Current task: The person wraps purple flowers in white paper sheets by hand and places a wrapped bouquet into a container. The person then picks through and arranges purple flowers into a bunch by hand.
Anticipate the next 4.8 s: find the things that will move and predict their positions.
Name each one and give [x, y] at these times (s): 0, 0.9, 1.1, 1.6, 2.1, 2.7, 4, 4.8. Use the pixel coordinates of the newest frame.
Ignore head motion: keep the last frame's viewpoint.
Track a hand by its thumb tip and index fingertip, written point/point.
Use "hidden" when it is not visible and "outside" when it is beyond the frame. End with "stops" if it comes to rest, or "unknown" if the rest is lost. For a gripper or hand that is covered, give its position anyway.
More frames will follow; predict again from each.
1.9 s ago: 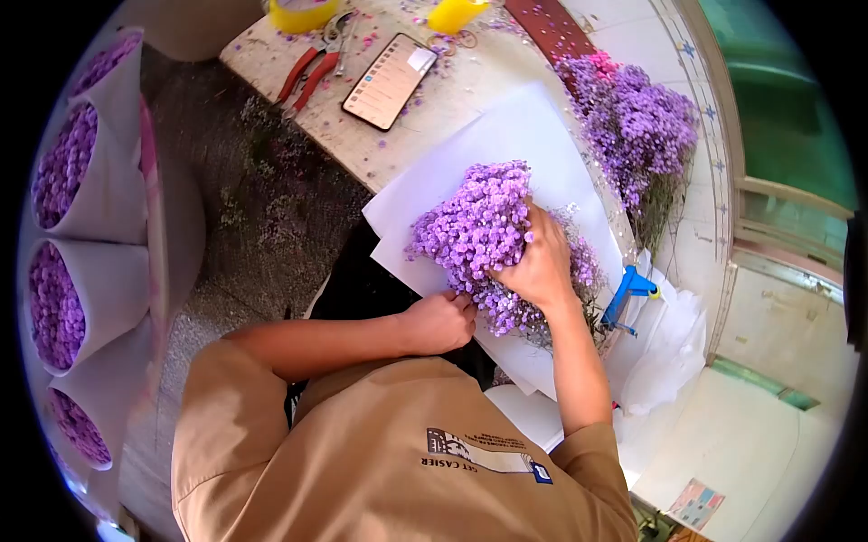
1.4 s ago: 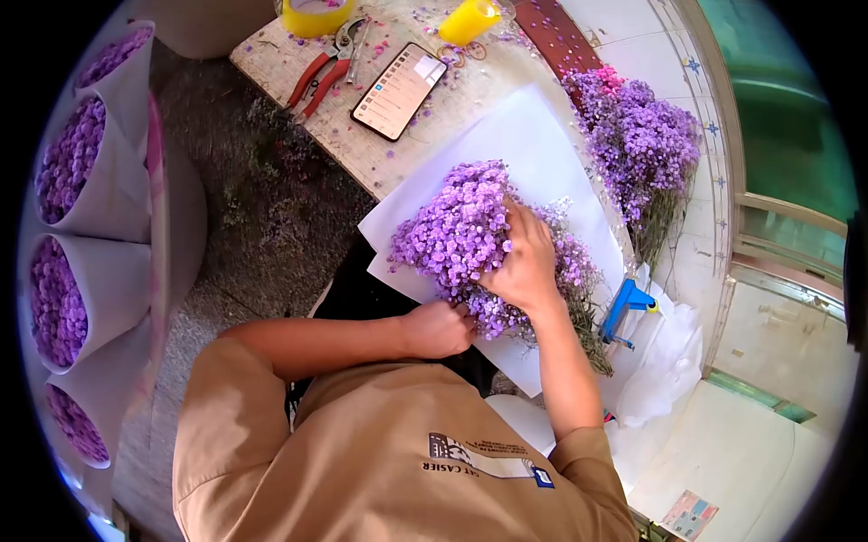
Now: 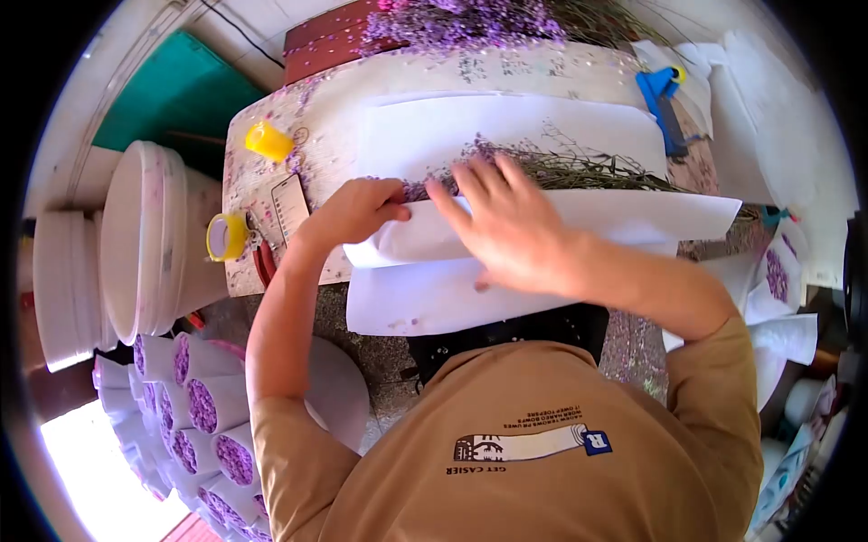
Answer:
bunch of purple flowers: [488, 173] hidden hidden hidden hidden hidden [373, 220] hidden
white wrapping paper sheet: [542, 224] [487, 150] [487, 173] [498, 149] [518, 132] [567, 141] [478, 225] [522, 221]
left hand: [404, 213]/[393, 204] [402, 191]/[430, 122] [414, 217]/[427, 147] [402, 177]/[420, 138] [414, 158]/[441, 110] [427, 174]/[440, 115] [509, 258]/[495, 204] [511, 248]/[498, 194]
right hand: [490, 261]/[440, 182] [517, 182]/[474, 116] [515, 212]/[470, 151] [513, 157]/[482, 142] [508, 150]/[485, 115] [516, 180]/[492, 118] [535, 254]/[494, 173] [585, 289]/[589, 252]

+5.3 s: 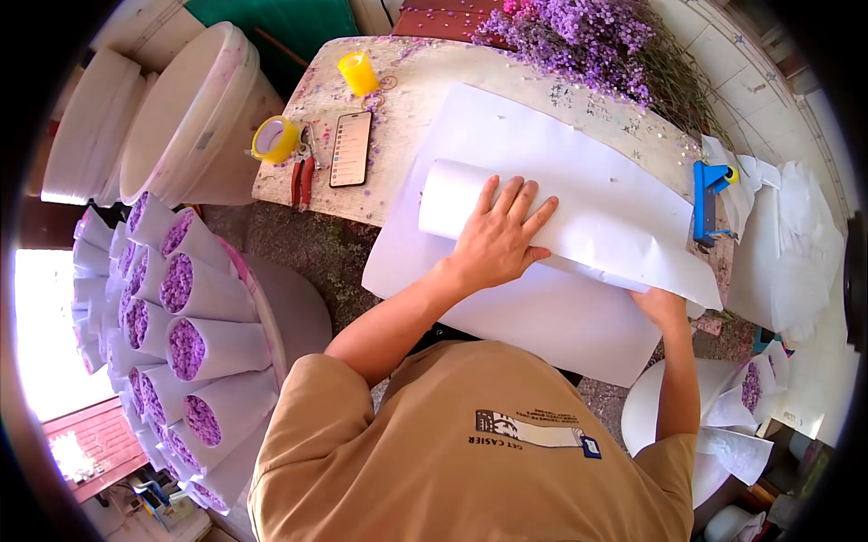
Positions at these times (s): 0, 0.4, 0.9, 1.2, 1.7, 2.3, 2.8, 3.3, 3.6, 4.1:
bunch of purple flowers: hidden hidden hidden hidden [564, 239] [687, 231] [655, 239] hidden hidden hidden
white wrapping paper sheet: [567, 233] [565, 230] [565, 223] [566, 232] [609, 241] [632, 255] [626, 249] [591, 236] [603, 239] [628, 252]
left hand: [549, 251]/[556, 199] [548, 251]/[554, 199] [549, 240]/[552, 194] [550, 244]/[553, 193] [528, 259]/[563, 193] [537, 269]/[576, 204] [530, 259]/[567, 197] [539, 252]/[561, 190] [563, 214]/[561, 185] [567, 212]/[566, 188]
right hand: [633, 276]/[644, 251] [637, 278]/[650, 253] [633, 289]/[649, 259] [643, 290]/[660, 257] [735, 259]/[730, 255] [749, 216]/[746, 223] [732, 259]/[734, 263] [559, 242]/[574, 258] [661, 262]/[661, 271] [735, 209]/[732, 218]

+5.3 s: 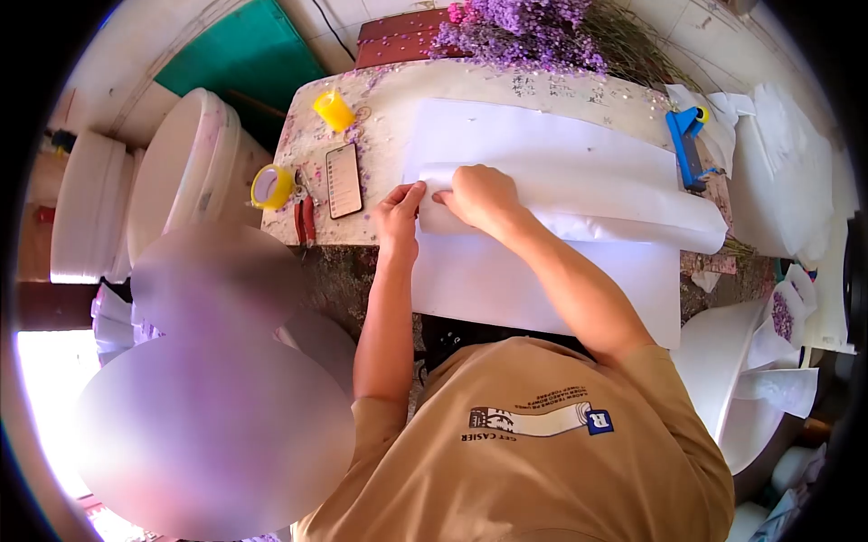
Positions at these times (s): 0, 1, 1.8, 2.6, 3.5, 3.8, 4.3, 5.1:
bunch of purple flowers: hidden hidden hidden hidden hidden [634, 179] [661, 182] [613, 179]
white wrapping paper sheet: [563, 210] [591, 204] [603, 214] [602, 184] [617, 177] [629, 177] [660, 180] [602, 175]
left hand: [419, 184]/[423, 190] [559, 214]/[570, 179] [577, 214]/[595, 185] [642, 197]/[666, 198] [682, 217]/[686, 199] [682, 208]/[686, 193] [710, 213]/[706, 209] [691, 226]/[696, 203]
right hand: [442, 199]/[465, 210] [617, 229]/[595, 178] [668, 242]/[667, 236] [668, 235]/[667, 210] [719, 193]/[714, 186] [721, 152]/[717, 155] [717, 210]/[711, 210] [714, 199]/[720, 198]

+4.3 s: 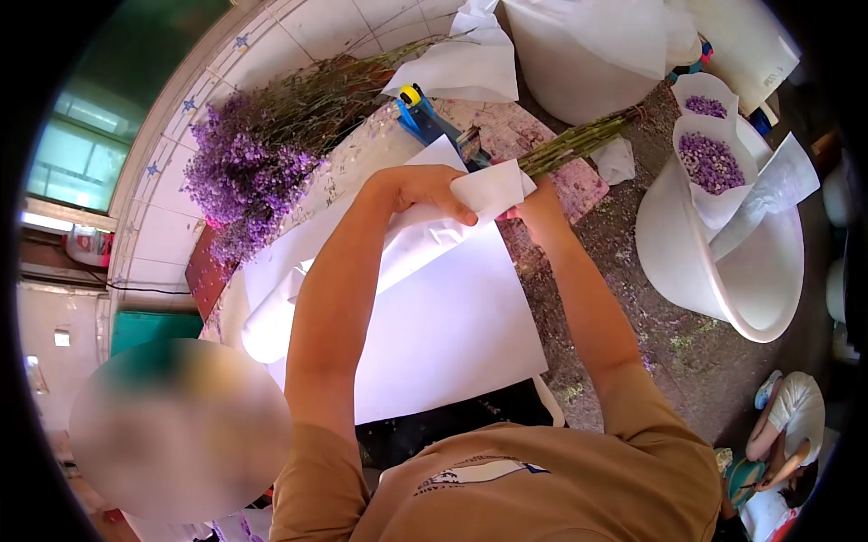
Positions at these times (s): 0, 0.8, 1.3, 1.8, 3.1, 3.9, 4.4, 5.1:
bunch of purple flowers: [400, 255] [376, 284] hidden hidden [462, 466] [458, 471] [475, 439] [475, 434]
white wrapping paper sheet: [397, 255] [363, 293] [343, 358] [321, 371] [475, 484] [489, 486] [513, 453] [514, 452]
left hand: [469, 230]/[484, 205] [491, 231]/[485, 192] [483, 333]/[469, 292] [329, 412]/[333, 382] [381, 477]/[375, 471] [404, 476]/[406, 476] [391, 456]/[381, 454] [368, 463]/[361, 460]
right hand: [501, 185]/[499, 188] [493, 171]/[502, 158] [509, 310]/[474, 264] [351, 377]/[327, 338] [505, 467]/[501, 407] stops

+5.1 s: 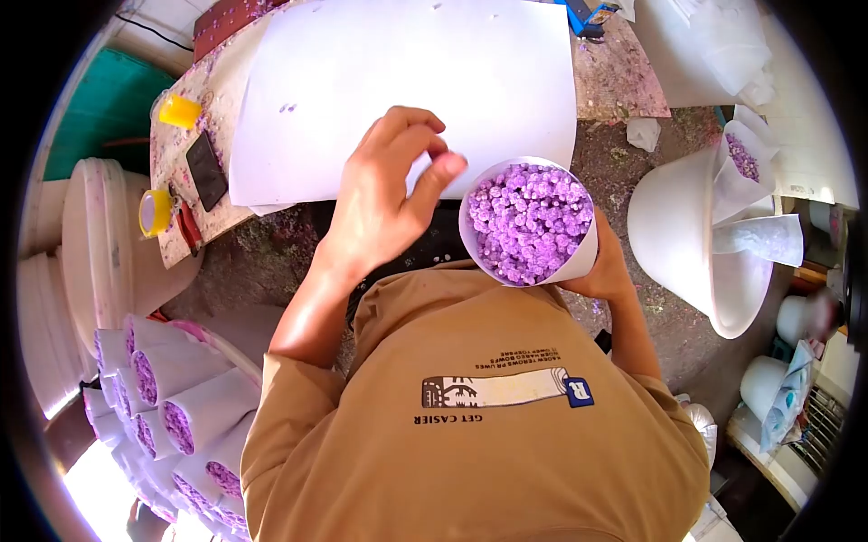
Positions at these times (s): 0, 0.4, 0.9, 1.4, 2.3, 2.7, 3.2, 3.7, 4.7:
bunch of purple flowers: [529, 222] [521, 225] [522, 222] [513, 221] [520, 218] [514, 174] [524, 110] outside [154, 414]
white wrapping paper sheet: [570, 257] [567, 255] [567, 253] [567, 252] [559, 252] [554, 210] outside outside [196, 396]
left hand: [451, 157]/[438, 152] [482, 255]/[474, 247] [468, 263]/[477, 248] [446, 209]/[432, 205] [466, 277]/[462, 266] [411, 244]/[417, 242] [186, 335]/[177, 332] [161, 382]/[158, 388] [176, 469]/[164, 434]

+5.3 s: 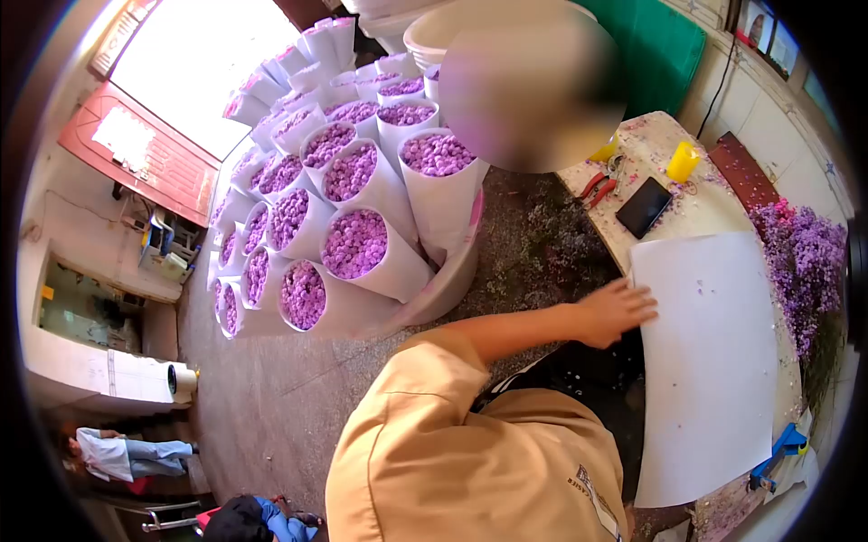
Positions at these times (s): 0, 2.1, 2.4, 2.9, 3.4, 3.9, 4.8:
bunch of purple flowers: hidden hidden [733, 423] [735, 407] [785, 339] [760, 317] [778, 312]
translucent white flower sleeve: hidden hidden [732, 442] [737, 428] [778, 374] [744, 370] [734, 449]

